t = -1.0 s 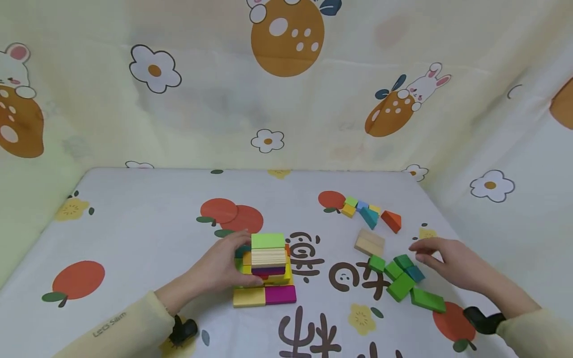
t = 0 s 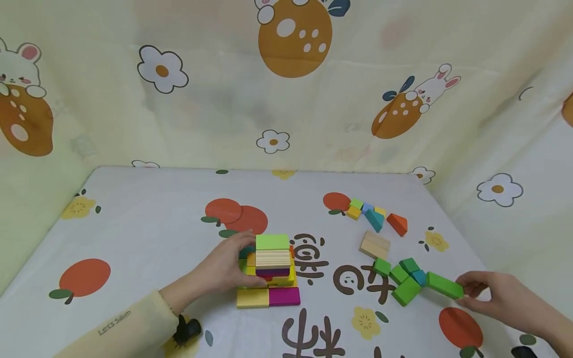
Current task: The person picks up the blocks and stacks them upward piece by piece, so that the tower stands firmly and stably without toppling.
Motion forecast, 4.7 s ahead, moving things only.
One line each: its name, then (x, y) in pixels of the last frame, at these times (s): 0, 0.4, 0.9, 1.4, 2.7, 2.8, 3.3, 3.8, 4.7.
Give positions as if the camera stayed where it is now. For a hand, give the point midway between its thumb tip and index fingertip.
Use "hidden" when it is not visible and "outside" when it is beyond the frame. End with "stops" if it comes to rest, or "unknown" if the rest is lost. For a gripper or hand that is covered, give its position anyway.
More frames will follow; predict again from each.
long green block: (445, 286) (345, 240) (276, 236) stops
long green block: (406, 291) (406, 291) (406, 291) (406, 291) (406, 291) (406, 291) (407, 293) (403, 302) (328, 253)
right hand: (455, 290) (364, 247) (300, 238) (296, 240) (389, 269) (398, 278) (414, 287) (407, 301) (347, 255)

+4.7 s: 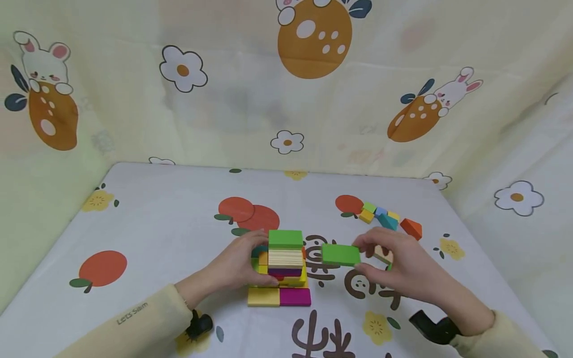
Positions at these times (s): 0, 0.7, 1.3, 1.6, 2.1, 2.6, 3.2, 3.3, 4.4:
long green block: (341, 256) (287, 255) stops
left hand: (284, 258) (285, 259) (285, 259) (285, 259) (284, 259) (284, 260) (287, 259) (287, 258) (290, 247)
right hand: (361, 259) (309, 256) (302, 243) (298, 247) stops

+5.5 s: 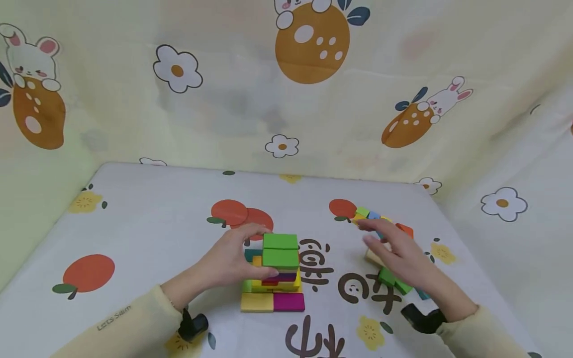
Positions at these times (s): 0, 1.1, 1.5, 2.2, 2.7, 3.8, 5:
teal square block: (424, 294) (431, 287) (323, 237) (273, 237) stops
right hand: (366, 230) (436, 286) (337, 241) (289, 238) (289, 237) (298, 231) (303, 240)

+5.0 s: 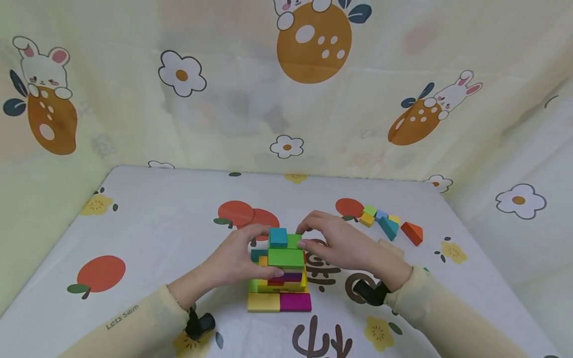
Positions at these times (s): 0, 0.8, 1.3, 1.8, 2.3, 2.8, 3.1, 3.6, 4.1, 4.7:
dark green square block: hidden hidden hidden (425, 277) (426, 266) (315, 233) (299, 236) stops
right hand: (307, 240) (307, 240) (379, 239) (431, 274) (428, 267) (329, 236) (311, 237) (310, 239) (333, 230) (419, 284)

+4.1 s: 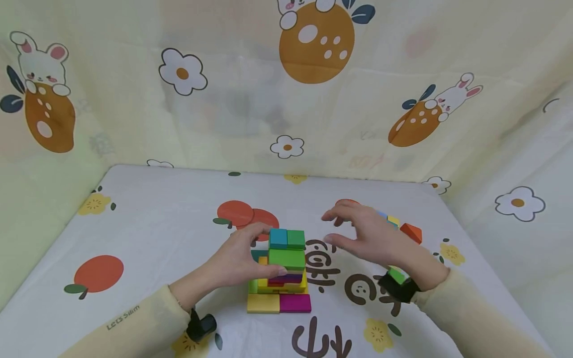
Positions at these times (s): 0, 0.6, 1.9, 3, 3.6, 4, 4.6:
green square block: hidden (412, 285) (291, 252) (279, 254) stops
right hand: (333, 231) (417, 284) (308, 252) (293, 254) (305, 233) (388, 254) (403, 283)

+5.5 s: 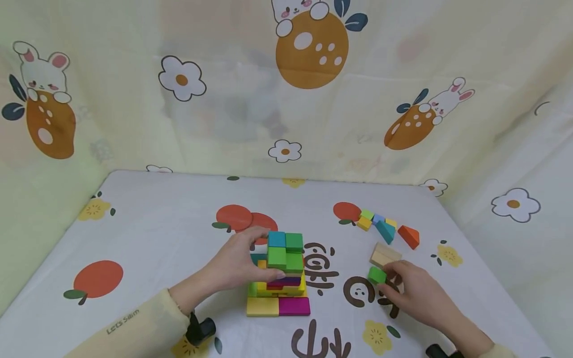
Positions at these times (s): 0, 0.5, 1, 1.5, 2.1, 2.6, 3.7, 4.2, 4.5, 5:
green square block: (377, 276) (303, 260) (297, 258) stops
right hand: (384, 278) (317, 261) (311, 260) (308, 257) (305, 250) (304, 250) (376, 212) (373, 215) (373, 216) (319, 233)

